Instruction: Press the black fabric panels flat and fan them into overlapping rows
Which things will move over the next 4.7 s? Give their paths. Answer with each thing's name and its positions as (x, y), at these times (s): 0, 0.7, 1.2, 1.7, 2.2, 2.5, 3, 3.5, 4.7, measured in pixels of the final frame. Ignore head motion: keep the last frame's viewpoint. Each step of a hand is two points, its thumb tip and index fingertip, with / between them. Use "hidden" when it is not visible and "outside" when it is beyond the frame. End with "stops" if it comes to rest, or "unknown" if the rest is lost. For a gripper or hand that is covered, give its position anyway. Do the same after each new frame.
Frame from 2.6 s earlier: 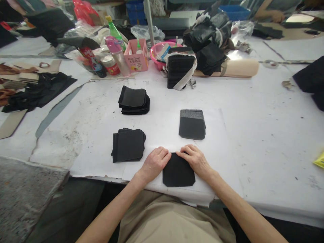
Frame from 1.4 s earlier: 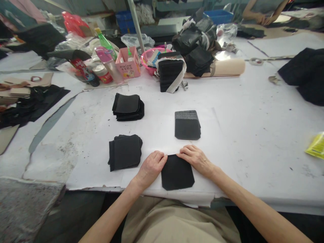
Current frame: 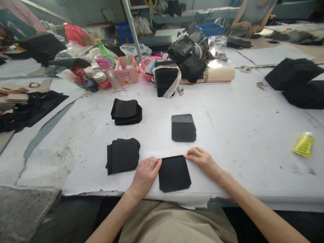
black fabric panel: (174, 173) (174, 174) (177, 178) (125, 154) stops
black fabric panel: (183, 131) (183, 131) (183, 131) (183, 131) (183, 129) (190, 127) (182, 160) (173, 179) (175, 179)
left hand: (156, 167)/(162, 161) (154, 166)/(159, 162) (171, 167)/(170, 168) (112, 157)/(109, 150) (165, 157)/(170, 150) (182, 146)/(180, 137) (162, 147)/(164, 145) (162, 170)/(162, 172) (165, 166)/(166, 166)
right hand: (191, 159)/(185, 159) (180, 155)/(181, 158) (175, 160)/(177, 161) (180, 144)/(181, 136) (189, 136)/(188, 136) (200, 131)/(199, 134) (185, 173)/(183, 177) (178, 173)/(175, 173) (177, 163)/(172, 163)

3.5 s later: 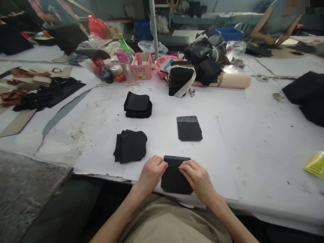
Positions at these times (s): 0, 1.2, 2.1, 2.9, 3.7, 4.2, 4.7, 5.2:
left hand: (166, 165)/(166, 168) (170, 162)/(170, 162) (170, 163)/(172, 160) (169, 163)/(172, 161) (167, 164)/(173, 159) (166, 165)/(174, 160) (163, 166)/(170, 161) (167, 166)/(174, 160)
right hand: (182, 170)/(179, 171) (182, 161)/(177, 161) (183, 161)/(177, 159) (183, 163)/(178, 161) (188, 162)/(183, 161) (191, 162)/(185, 160) (196, 164)/(189, 161) (185, 164)/(179, 159)

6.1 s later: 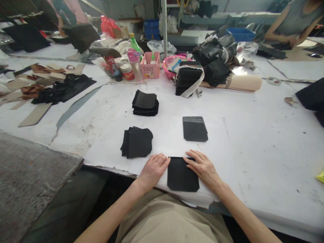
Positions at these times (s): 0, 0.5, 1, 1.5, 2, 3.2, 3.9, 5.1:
black fabric panel: (183, 174) (183, 174) (187, 177) (172, 167) (173, 171) (139, 143) stops
black fabric panel: (195, 131) (195, 131) (195, 131) (195, 131) (195, 131) (216, 128) (183, 169) (182, 177)
left hand: (166, 166)/(170, 161) (169, 161)/(174, 159) (185, 163)/(183, 165) (164, 154)/(165, 161) (165, 157)/(166, 163) (188, 148)/(188, 138) (172, 164)/(172, 165) (174, 162)/(175, 161)
right hand: (189, 164)/(184, 159) (192, 162)/(194, 160) (195, 158)/(194, 157) (181, 147)/(178, 146) (176, 147)/(174, 149) (230, 137)/(224, 139) (186, 187)/(182, 191) (185, 161)/(183, 158)

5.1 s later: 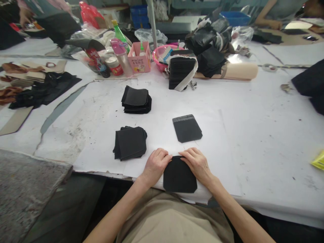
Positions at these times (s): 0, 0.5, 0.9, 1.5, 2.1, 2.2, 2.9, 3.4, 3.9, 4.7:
left hand: (171, 160)/(172, 159) (171, 161)/(172, 159) (171, 162)/(172, 160) (171, 162)/(175, 158) (168, 162)/(171, 160) (167, 163)/(171, 160) (169, 164)/(175, 158) (163, 166)/(169, 160) (164, 166)/(169, 160) (163, 165)/(167, 163)
right hand: (182, 158)/(179, 155) (184, 161)/(178, 159) (184, 161)/(178, 158) (185, 160)/(179, 158) (187, 159)/(182, 158) (188, 159)/(183, 158) (191, 160)/(186, 159) (200, 162)/(192, 160) (190, 161)/(182, 158) (184, 157)/(183, 157)

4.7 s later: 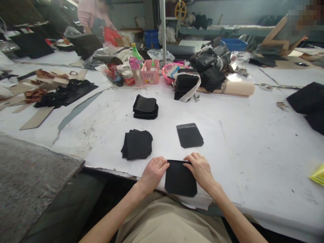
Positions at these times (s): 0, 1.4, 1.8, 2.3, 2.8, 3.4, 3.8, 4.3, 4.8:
black fabric panel: (181, 178) (136, 144) stops
black fabric panel: (190, 136) (189, 133) (189, 139) (184, 153) (179, 170) (179, 174) stops
left hand: (166, 167)/(169, 166) (157, 155)/(161, 151) (182, 155)/(184, 147) (181, 149)/(182, 143) (171, 167)/(169, 169) (170, 167)/(168, 170) (170, 165)/(169, 167) (173, 161)/(174, 160) (172, 163)/(175, 159)
right hand: (185, 161)/(185, 161) (193, 143)/(192, 144) (200, 148)/(199, 150) unknown

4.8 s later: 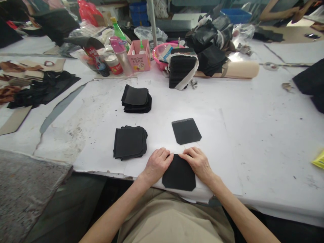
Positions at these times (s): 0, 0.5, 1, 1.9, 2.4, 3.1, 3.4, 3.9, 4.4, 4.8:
black fabric panel: (179, 173) (179, 173) (179, 173) (180, 173) (181, 173) (180, 173) (180, 174) (171, 165) (131, 142) (132, 143)
black fabric panel: (186, 132) (186, 132) (186, 132) (186, 132) (186, 132) (186, 132) (186, 132) (186, 132) (185, 128) (184, 147)
left hand: (171, 159)/(174, 156) (171, 160)/(176, 155) (171, 160)/(175, 155) (169, 161)/(177, 155) (166, 161)/(172, 156) (164, 163)/(170, 157) (160, 162)/(165, 159) (163, 156)/(163, 157) (133, 147)/(134, 140) (171, 157)/(176, 153)
right hand: (185, 158)/(179, 156) (184, 157)/(179, 156) (184, 159)/(178, 156) (188, 159)/(183, 157) (195, 160)/(189, 157) (193, 157)/(192, 153) (190, 158)/(192, 159) (193, 148)/(193, 145) (189, 141)/(186, 138) (188, 158)/(185, 161)

